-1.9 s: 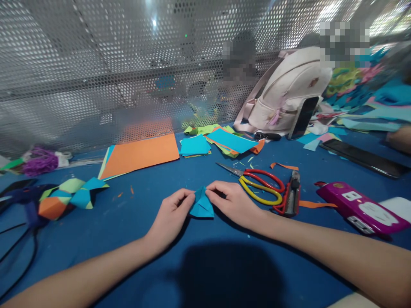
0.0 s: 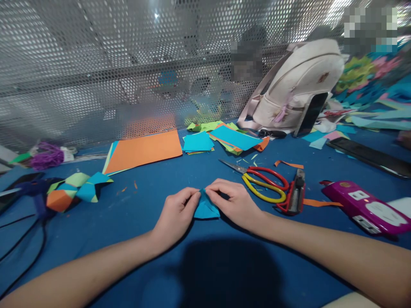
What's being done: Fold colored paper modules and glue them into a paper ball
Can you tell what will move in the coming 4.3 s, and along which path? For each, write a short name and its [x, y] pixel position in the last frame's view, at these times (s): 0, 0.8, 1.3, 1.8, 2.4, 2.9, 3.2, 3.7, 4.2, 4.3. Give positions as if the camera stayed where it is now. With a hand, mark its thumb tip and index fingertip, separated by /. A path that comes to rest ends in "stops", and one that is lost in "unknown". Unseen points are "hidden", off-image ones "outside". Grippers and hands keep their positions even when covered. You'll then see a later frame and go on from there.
folded blue paper module: [205, 207] [207, 209] [205, 210] [206, 211] [207, 214] [205, 203] [202, 199] [204, 200] [199, 195] [199, 195]
left hand: [200, 194]/[204, 203] [204, 197]/[204, 207] [203, 196]/[202, 206] [205, 197]/[204, 206] [205, 199]/[206, 209] [202, 194]/[203, 200] [200, 194]/[201, 197] [203, 198]/[204, 197] [206, 196]/[202, 193] [206, 196]/[202, 194]
right hand: [208, 191]/[205, 199] [209, 193]/[207, 203] [207, 194]/[204, 200] [209, 195]/[207, 203] [208, 195]/[207, 202] [208, 192]/[206, 193] [206, 199]/[213, 204] stops

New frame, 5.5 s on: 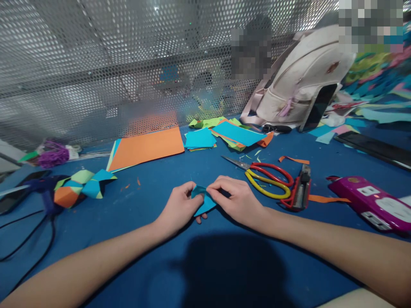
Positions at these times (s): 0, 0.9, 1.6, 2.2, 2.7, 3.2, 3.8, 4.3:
folded blue paper module: [204, 200] [202, 200] [204, 201] [205, 203] [204, 198] [204, 197] [208, 195] [206, 187]
left hand: [206, 195]/[203, 199] [207, 196]/[204, 199] [208, 195]/[204, 198] [208, 198]/[208, 199] [199, 187]/[204, 193] [198, 184]/[205, 186] [200, 198]/[203, 198] [201, 189]/[195, 190]
right hand: [209, 189]/[209, 197] [208, 194]/[205, 194] [206, 192]/[205, 193] [205, 192]/[201, 192] [210, 188]/[210, 190] [210, 188]/[210, 190] [214, 191]/[208, 183] [210, 191]/[207, 175]

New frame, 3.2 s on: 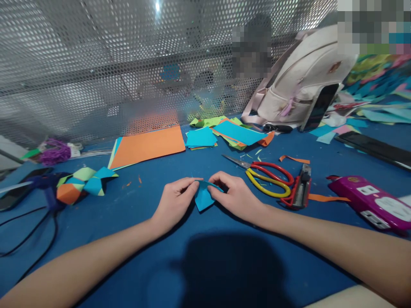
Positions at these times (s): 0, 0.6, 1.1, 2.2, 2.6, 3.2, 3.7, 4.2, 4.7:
folded blue paper module: [204, 195] [209, 193] [207, 185] [207, 199] [208, 199] [209, 202] [203, 192] stops
left hand: [199, 182]/[205, 184] [200, 195]/[203, 196] [202, 187]/[196, 188] [209, 190]/[207, 196] [212, 193]/[207, 200] [211, 192]/[211, 199] [204, 184]/[204, 191] [200, 182]/[206, 181] [201, 183]/[205, 181]
right hand: [210, 186]/[211, 188] [214, 189]/[209, 181] [210, 189]/[208, 173] [209, 188]/[205, 187] [209, 186]/[208, 193] [211, 185]/[208, 192] [210, 187]/[211, 191] [210, 188]/[213, 195] [210, 188]/[213, 195]

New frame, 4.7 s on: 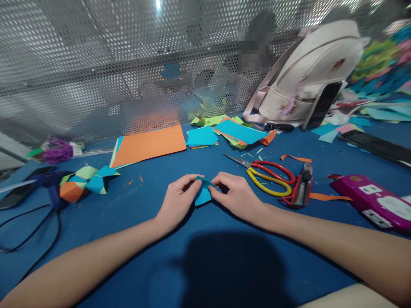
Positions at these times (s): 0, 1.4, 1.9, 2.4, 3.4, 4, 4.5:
folded blue paper module: [204, 192] [197, 186] [153, 181] [118, 177] stops
left hand: [202, 182]/[206, 180] [191, 187]/[195, 182] unknown
right hand: [211, 186]/[214, 193] [208, 183]/[205, 183] [207, 182]/[206, 183] [210, 149]/[208, 144] [208, 136]/[211, 141] [206, 140]/[206, 138] [205, 142]/[207, 142]

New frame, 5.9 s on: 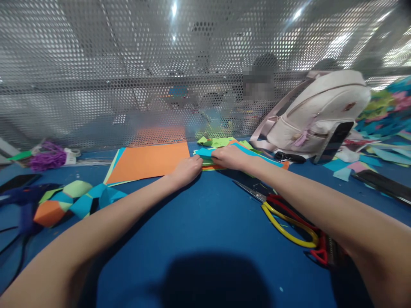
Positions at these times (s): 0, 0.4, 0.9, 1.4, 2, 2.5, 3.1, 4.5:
light green paper square: [205, 163] [204, 168] [189, 203] [193, 258] [184, 275] [182, 278] stops
left hand: [200, 166]/[200, 168] [192, 173]/[193, 176] [166, 207]/[166, 211] [171, 246]/[170, 256] [165, 242]/[166, 247] [159, 244]/[160, 249] [155, 247]/[159, 253] [150, 256]/[159, 254]
right hand: [214, 159]/[215, 160] [214, 164]/[216, 164] [204, 216]/[199, 205] [198, 237]/[204, 238] [196, 254]/[189, 259] [198, 271]/[185, 274] [194, 282]/[183, 282] [192, 283]/[181, 285]

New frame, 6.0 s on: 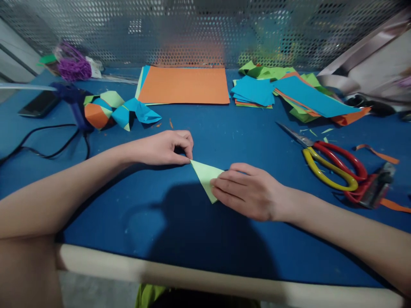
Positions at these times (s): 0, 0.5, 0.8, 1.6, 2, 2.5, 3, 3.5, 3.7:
left hand: [191, 160]/[189, 163] [191, 160]/[190, 163] [190, 160]/[190, 163] [208, 187]/[208, 188] [199, 178]/[196, 182] [196, 173]/[191, 182] [219, 217]/[214, 207] [226, 225]/[213, 210] [226, 224]/[213, 210]

